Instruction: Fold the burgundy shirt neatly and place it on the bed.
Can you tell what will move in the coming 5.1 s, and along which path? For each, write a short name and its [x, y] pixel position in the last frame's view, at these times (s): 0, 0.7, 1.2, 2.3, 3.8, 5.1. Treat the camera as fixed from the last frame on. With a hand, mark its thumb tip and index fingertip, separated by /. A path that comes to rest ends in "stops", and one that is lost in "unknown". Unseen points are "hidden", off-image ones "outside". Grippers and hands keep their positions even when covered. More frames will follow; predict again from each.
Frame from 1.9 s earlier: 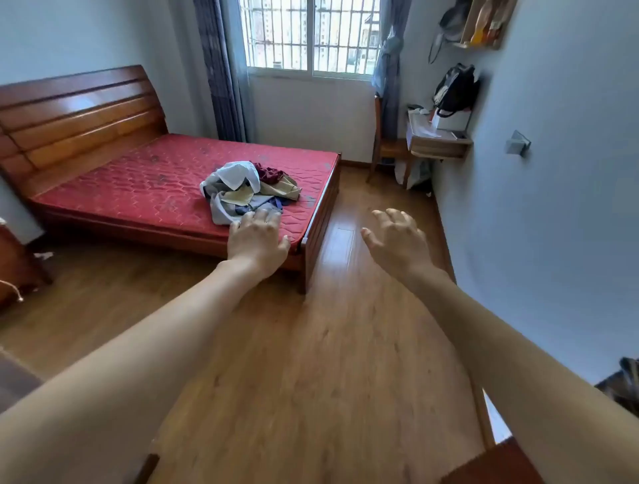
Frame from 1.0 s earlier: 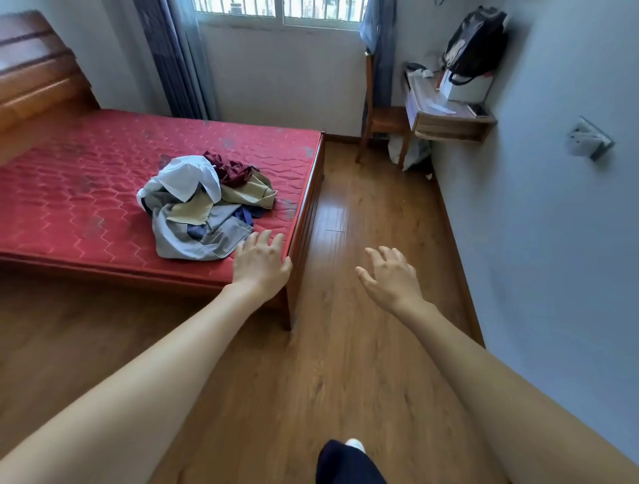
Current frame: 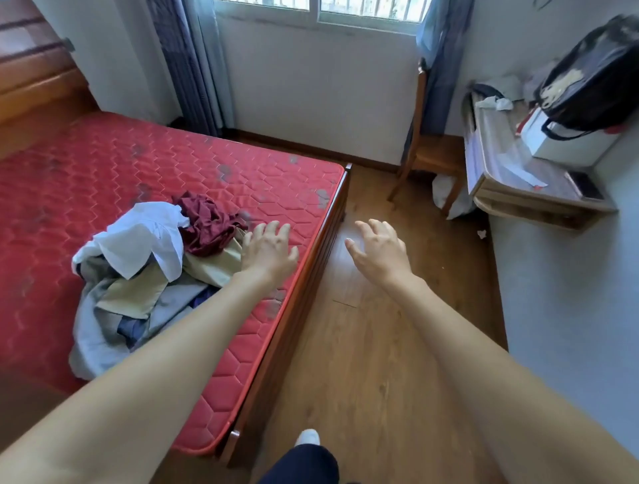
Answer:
burgundy shirt: [207, 224] [207, 224] [207, 224] [207, 224] [233, 46] [265, 35]
left hand: [294, 243]/[286, 224] [269, 162]/[256, 155] [233, 176]/[221, 174] [239, 234]/[232, 228] outside outside
right hand: [349, 237]/[359, 220] [307, 143]/[305, 132] [263, 151]/[258, 147] [243, 226]/[229, 221] outside outside

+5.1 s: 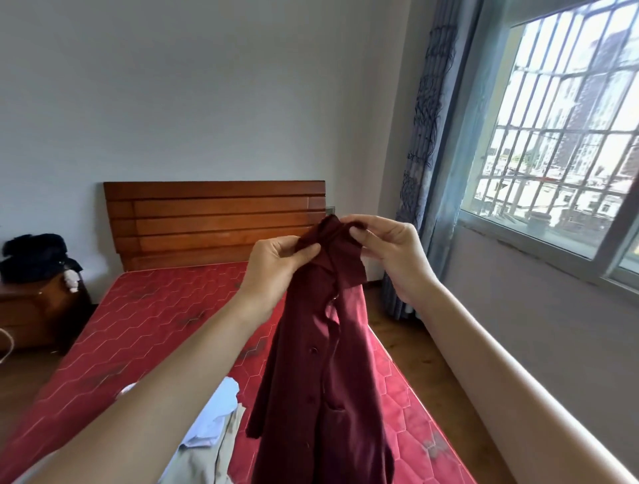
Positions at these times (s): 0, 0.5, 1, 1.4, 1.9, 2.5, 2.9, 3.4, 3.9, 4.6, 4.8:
burgundy shirt: [324, 364] [317, 357] [320, 352] [331, 352] [319, 357] [311, 363] [314, 363] [310, 370] [305, 375] [297, 373] [285, 367]
left hand: [322, 247]/[325, 243] [285, 250]/[284, 248] [292, 279]/[288, 263] [302, 265]/[288, 264] [289, 252]/[298, 253] [295, 225]/[301, 224] [275, 225]/[282, 224] [269, 234]/[274, 232] [268, 253]/[270, 254] [275, 261]/[283, 254] [286, 253]/[286, 237]
right hand: [352, 232]/[342, 221] [369, 244]/[364, 231] [367, 243]/[364, 235] [359, 235]/[363, 228] [341, 237]/[341, 232] [306, 266]/[308, 250] [315, 260]/[324, 259] [347, 281]/[344, 250] [341, 268]/[349, 254] [309, 267]/[300, 246] [293, 262]/[292, 223]

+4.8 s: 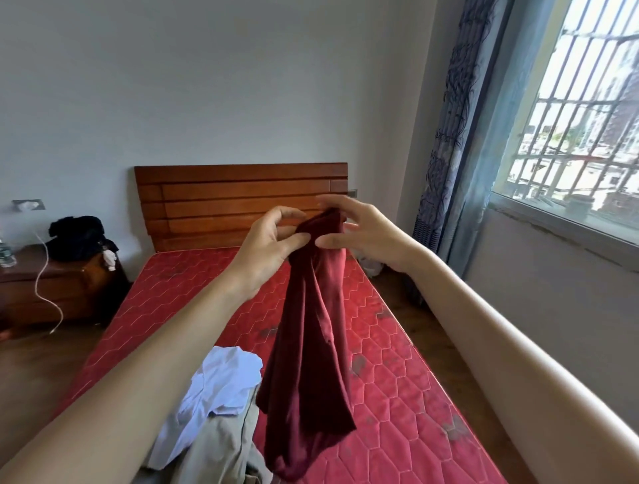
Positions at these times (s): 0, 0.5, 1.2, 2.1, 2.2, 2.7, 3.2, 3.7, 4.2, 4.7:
burgundy shirt: [308, 344] [299, 365] [365, 355] [385, 358] [385, 362] [366, 362] [363, 356] [382, 355] [375, 368] [366, 370]
left hand: [308, 232]/[309, 217] [324, 242]/[308, 226] [317, 315]/[319, 301] [384, 345]/[360, 319] [382, 342]/[356, 317] [337, 320]/[335, 312] [333, 333]/[329, 323] [339, 363]/[344, 337] [324, 364]/[319, 358] [292, 324]/[283, 321]
right hand: [316, 242]/[315, 203] [317, 245]/[323, 234] [400, 251]/[408, 239] [386, 241]/[397, 229] [386, 239]/[398, 228] [416, 240]/[431, 233] [418, 232]/[429, 225] [413, 234]/[424, 224] [414, 243]/[426, 234] [401, 251]/[411, 242]

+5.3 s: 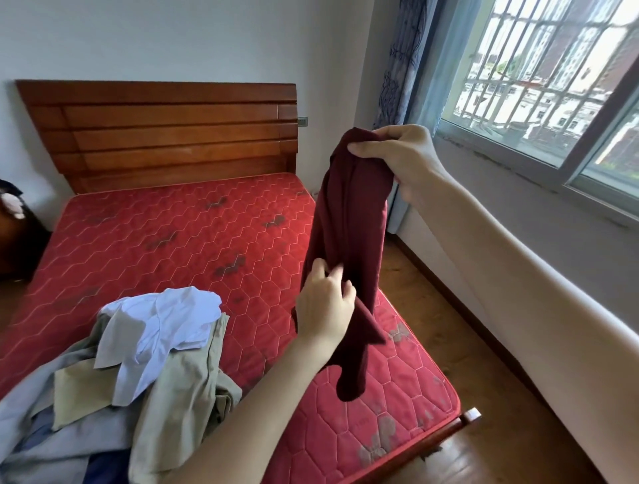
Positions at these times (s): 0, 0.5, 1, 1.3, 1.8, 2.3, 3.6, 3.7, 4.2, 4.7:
burgundy shirt: [347, 259] [347, 269] [319, 304] [310, 294] [375, 262] [405, 249] [302, 299] [304, 300] [303, 300] [295, 302]
left hand: [346, 278]/[340, 261] [344, 282]/[327, 269] [270, 264]/[268, 260] [249, 238]/[254, 236] [311, 241]/[314, 230] [342, 237]/[352, 233] [274, 279]/[272, 276] [278, 282]/[273, 280] [265, 286]/[264, 288] [251, 289]/[249, 289]
right hand: [347, 151]/[358, 142] [350, 146]/[363, 137] [370, 184]/[378, 169] [377, 169]/[384, 157] [424, 173]/[429, 163] [425, 158]/[419, 152] [293, 255]/[294, 254] [293, 255]/[294, 254] [290, 254]/[289, 252] [279, 255]/[282, 252]

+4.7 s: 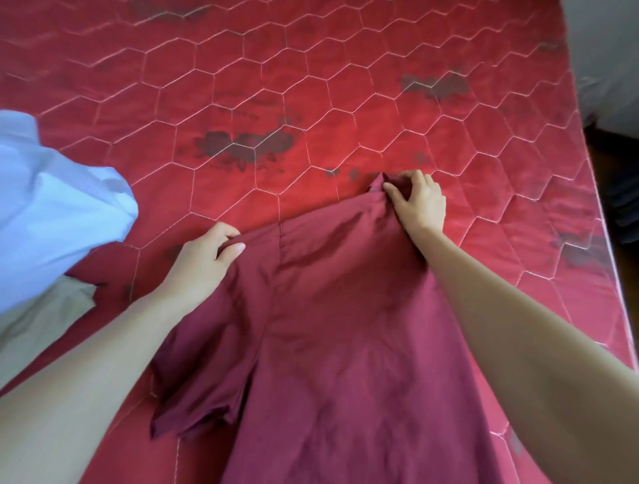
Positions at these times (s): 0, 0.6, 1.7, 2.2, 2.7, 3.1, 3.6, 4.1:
burgundy shirt: [339, 349] [338, 398] [336, 416] [330, 420] [319, 439] [329, 434] [329, 432] [327, 438]
left hand: [240, 243]/[240, 236] [150, 301]/[157, 283] [165, 314]/[157, 307] [149, 294]/[147, 291] [143, 288]/[140, 289] [126, 297]/[123, 302] [140, 297]/[135, 285] [159, 245]/[150, 231]
right hand: [387, 184]/[401, 179] [340, 311]/[354, 270] [173, 413]/[184, 392] [179, 421]/[171, 383] [198, 416]/[193, 432] outside/[206, 459] [187, 459]/[199, 387] [198, 377]/[206, 374]

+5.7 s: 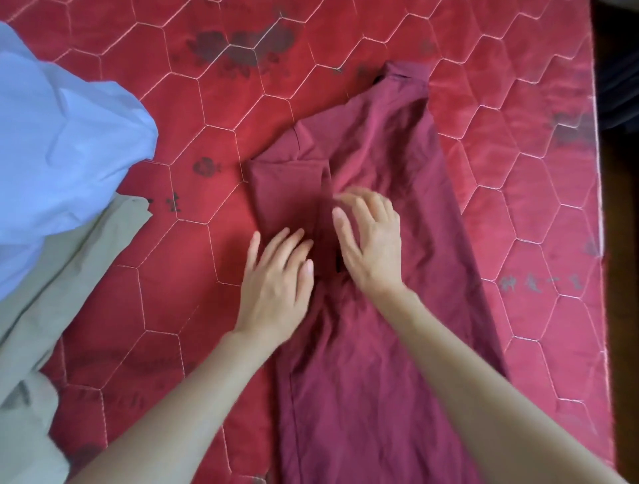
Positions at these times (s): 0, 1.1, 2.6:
burgundy shirt: [379, 294] [397, 288] [407, 388]
left hand: [308, 259]/[308, 238] [311, 201]/[308, 190] outside/[355, 457]
right hand: [339, 209]/[338, 198] [334, 252]/[334, 259] outside/[503, 457]

